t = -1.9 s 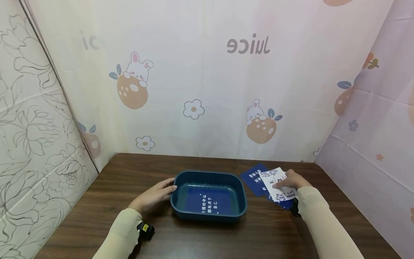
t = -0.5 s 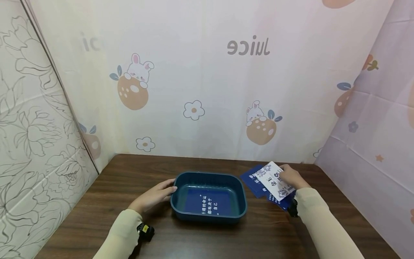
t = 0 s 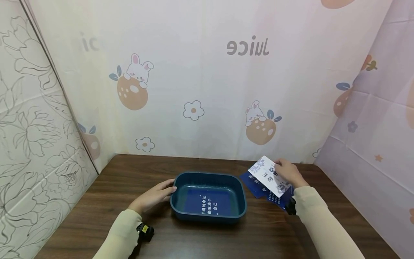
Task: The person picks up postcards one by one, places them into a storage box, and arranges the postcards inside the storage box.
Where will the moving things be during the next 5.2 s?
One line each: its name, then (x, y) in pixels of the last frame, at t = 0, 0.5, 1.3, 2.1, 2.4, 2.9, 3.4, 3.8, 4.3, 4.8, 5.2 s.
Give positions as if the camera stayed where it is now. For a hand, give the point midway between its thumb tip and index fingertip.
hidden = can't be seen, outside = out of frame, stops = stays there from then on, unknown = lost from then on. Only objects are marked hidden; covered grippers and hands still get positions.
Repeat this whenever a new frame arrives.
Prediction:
white postcard with purple flowers: (270, 176) (262, 172) (247, 170) (225, 177) (220, 180) (213, 190) (212, 197) (211, 199) (210, 203) stops
right hand: (283, 165) (274, 158) (255, 157) (231, 163) (225, 166) (218, 176) (216, 184) (215, 187) (215, 190) (219, 184) (230, 176)

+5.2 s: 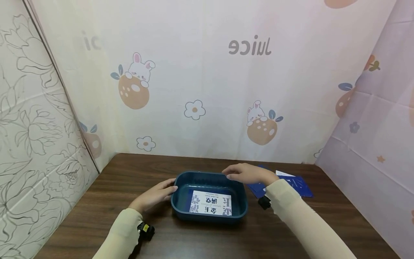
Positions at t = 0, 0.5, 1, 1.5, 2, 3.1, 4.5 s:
right hand: (231, 176) (259, 173) (273, 176) (290, 181) (300, 187) (293, 186) (293, 179)

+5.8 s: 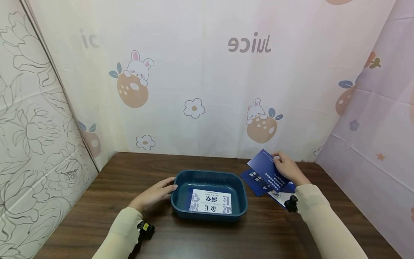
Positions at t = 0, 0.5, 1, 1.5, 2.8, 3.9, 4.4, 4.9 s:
blue postcard with lines of small text: (268, 170) (255, 169) (242, 171) (228, 178) (212, 197) (211, 202) stops
right hand: (280, 157) (263, 154) (247, 157) (230, 164) (213, 185) (217, 187) (237, 168) (255, 170)

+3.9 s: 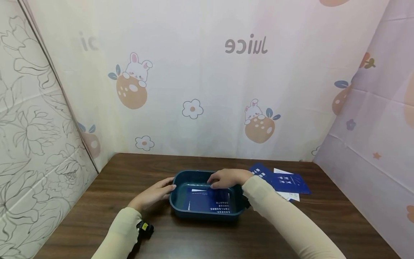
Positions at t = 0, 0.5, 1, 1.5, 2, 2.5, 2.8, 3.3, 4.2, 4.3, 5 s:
blue postcard with large white characters: (259, 176) (259, 176) (259, 176) (258, 177) (259, 177) (260, 176) (259, 175) (257, 172) (253, 167) (252, 166) (246, 156)
right hand: (215, 187) (235, 167) (253, 170) (267, 171) (270, 174) (272, 171) (275, 172) unknown

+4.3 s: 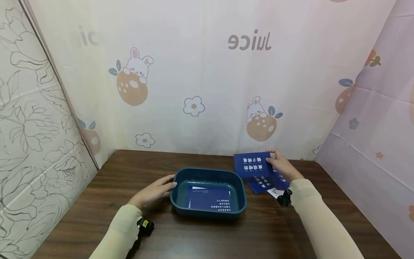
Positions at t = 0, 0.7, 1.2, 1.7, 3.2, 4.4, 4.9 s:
blue postcard with large white characters: (254, 165) (248, 155) (232, 157) (216, 168) (205, 195) (202, 198) (202, 198)
right hand: (274, 154) (268, 150) (251, 151) (235, 157) (222, 183) (237, 171) (258, 167)

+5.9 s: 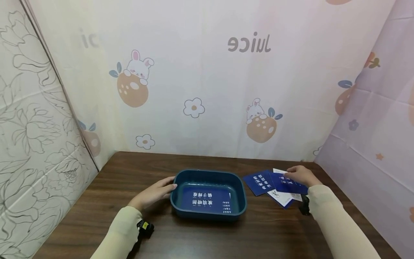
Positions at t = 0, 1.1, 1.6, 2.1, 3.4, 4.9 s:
blue postcard with sparse characters and specks: (290, 183) (291, 183) (291, 183) hidden (270, 172) (233, 170)
right hand: (294, 174) (304, 181) (310, 179) unknown

